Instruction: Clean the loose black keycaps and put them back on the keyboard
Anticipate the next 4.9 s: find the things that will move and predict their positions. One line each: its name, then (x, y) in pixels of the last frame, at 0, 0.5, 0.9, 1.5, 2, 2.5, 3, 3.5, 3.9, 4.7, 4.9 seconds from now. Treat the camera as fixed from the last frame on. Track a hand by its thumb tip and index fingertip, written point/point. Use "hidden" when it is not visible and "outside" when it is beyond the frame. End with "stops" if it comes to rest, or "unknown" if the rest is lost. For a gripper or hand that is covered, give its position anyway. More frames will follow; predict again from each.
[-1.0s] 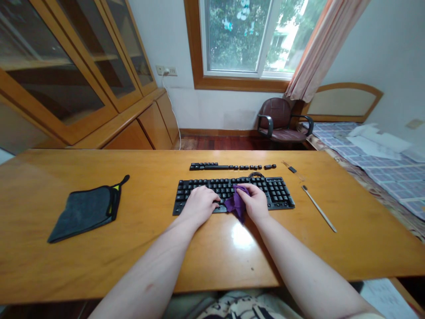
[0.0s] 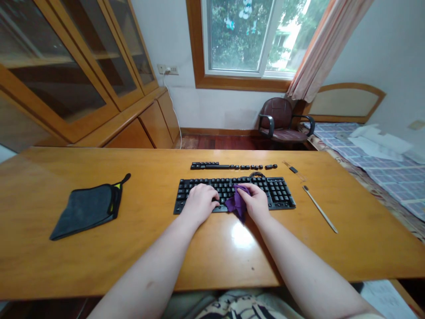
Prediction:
black keycap: (217, 163) (217, 163) (217, 163) (217, 161) (217, 159) (235, 178) (232, 188) (230, 191) stops
left hand: (219, 204)/(219, 200) (218, 206)/(219, 207) (208, 180)/(209, 183) (217, 160)/(216, 160) (220, 158)/(219, 158) (235, 177)/(232, 175) (232, 190)/(230, 185) (232, 193)/(229, 190) (234, 195)/(229, 194) stops
right hand: (239, 189)/(238, 186) (238, 189)/(237, 186) (239, 190)/(238, 187) (239, 190)/(237, 188) (239, 190)/(237, 187) (243, 187)/(244, 182) (243, 188)/(239, 185) (233, 198)/(231, 189) (235, 199)/(232, 191) (237, 196)/(234, 195) (236, 195)/(234, 194)

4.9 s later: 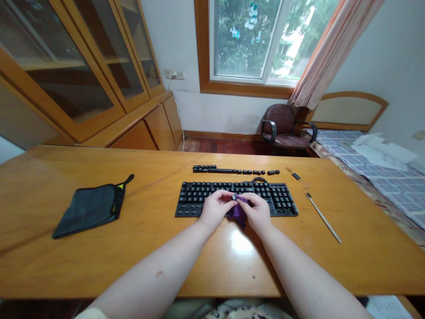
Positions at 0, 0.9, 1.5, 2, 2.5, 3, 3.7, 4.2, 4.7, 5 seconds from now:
right hand: (239, 200)/(237, 199) (239, 198)/(237, 190) (238, 201)/(236, 196) (238, 200)/(236, 197) (239, 199)/(236, 199) (241, 197)/(238, 194) (237, 201)/(234, 198) (239, 199)/(237, 197) (245, 193)/(242, 191) (248, 191)/(245, 189)

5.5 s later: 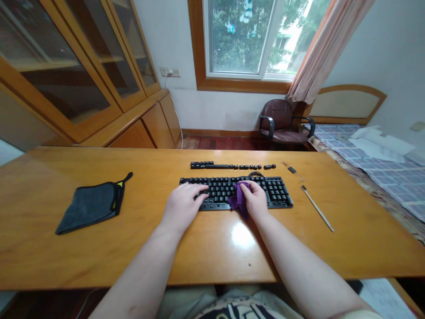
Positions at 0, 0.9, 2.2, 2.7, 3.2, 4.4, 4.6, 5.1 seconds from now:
purple cloth: (240, 199) (240, 198) (240, 199) (240, 199) (238, 199) (237, 196) (232, 201) (230, 205)
black keycap: (207, 191) (210, 199) (211, 199) hidden hidden hidden hidden hidden
black keycap: (212, 163) (212, 163) (212, 163) (212, 163) (212, 163) (229, 181) (225, 193) (226, 193)
left hand: (207, 194)/(210, 188) (212, 201)/(211, 198) (214, 201)/(212, 198) (215, 203)/(214, 202) (216, 183)/(214, 185) (229, 183)/(228, 181) (227, 195)/(225, 191) (227, 195)/(223, 193)
right hand: (242, 185)/(240, 183) (242, 186)/(240, 184) (241, 186)/(239, 184) (241, 186)/(238, 184) (241, 186)/(238, 185) (241, 186)/(238, 182) (236, 191)/(231, 186) (229, 200)/(224, 193)

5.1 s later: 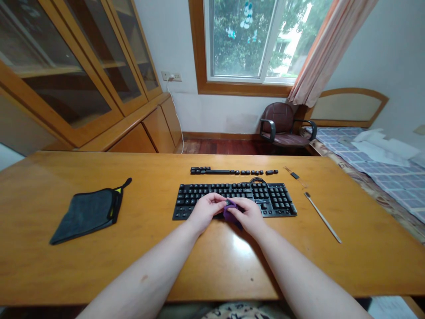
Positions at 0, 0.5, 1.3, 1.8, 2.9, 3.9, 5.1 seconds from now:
left hand: (227, 204)/(224, 201) (227, 203)/(222, 201) (229, 205)/(227, 203) (230, 205)/(226, 200) (225, 202)/(226, 195) (230, 207)/(226, 200) (228, 210)/(234, 203)
right hand: (229, 208)/(225, 201) (234, 205)/(231, 195) (231, 207)/(227, 202) (232, 203)/(230, 202) (232, 205)/(230, 202) (232, 205)/(229, 202) (228, 210)/(232, 197)

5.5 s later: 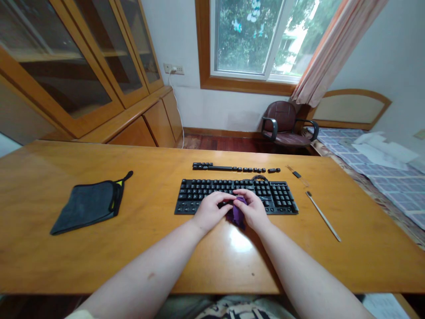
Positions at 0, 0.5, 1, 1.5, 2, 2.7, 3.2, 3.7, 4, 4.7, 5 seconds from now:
purple cloth: (238, 212) (239, 211) (244, 205) stops
black keycap: (232, 202) (232, 201) (227, 196) (208, 196) (208, 200) stops
left hand: (230, 206)/(236, 199) (230, 205)/(235, 197) (225, 199)/(229, 193) (207, 198)/(210, 194) (207, 203)/(210, 201) stops
right hand: (234, 202)/(234, 193) (234, 200)/(233, 190) (246, 190)/(245, 186) (244, 191)/(243, 188) (242, 191)/(241, 189) stops

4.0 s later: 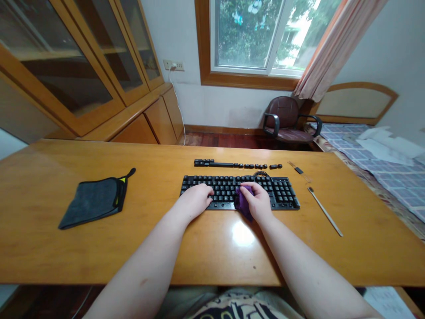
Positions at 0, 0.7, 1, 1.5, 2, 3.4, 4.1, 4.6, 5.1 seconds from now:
left hand: (210, 199)/(213, 197) (210, 198)/(213, 197) (210, 198)/(213, 197) (210, 198)/(212, 197) (211, 197)/(212, 197) (204, 152)/(204, 151) (214, 159)/(212, 158) (216, 159)/(214, 158) (212, 160)/(210, 161)

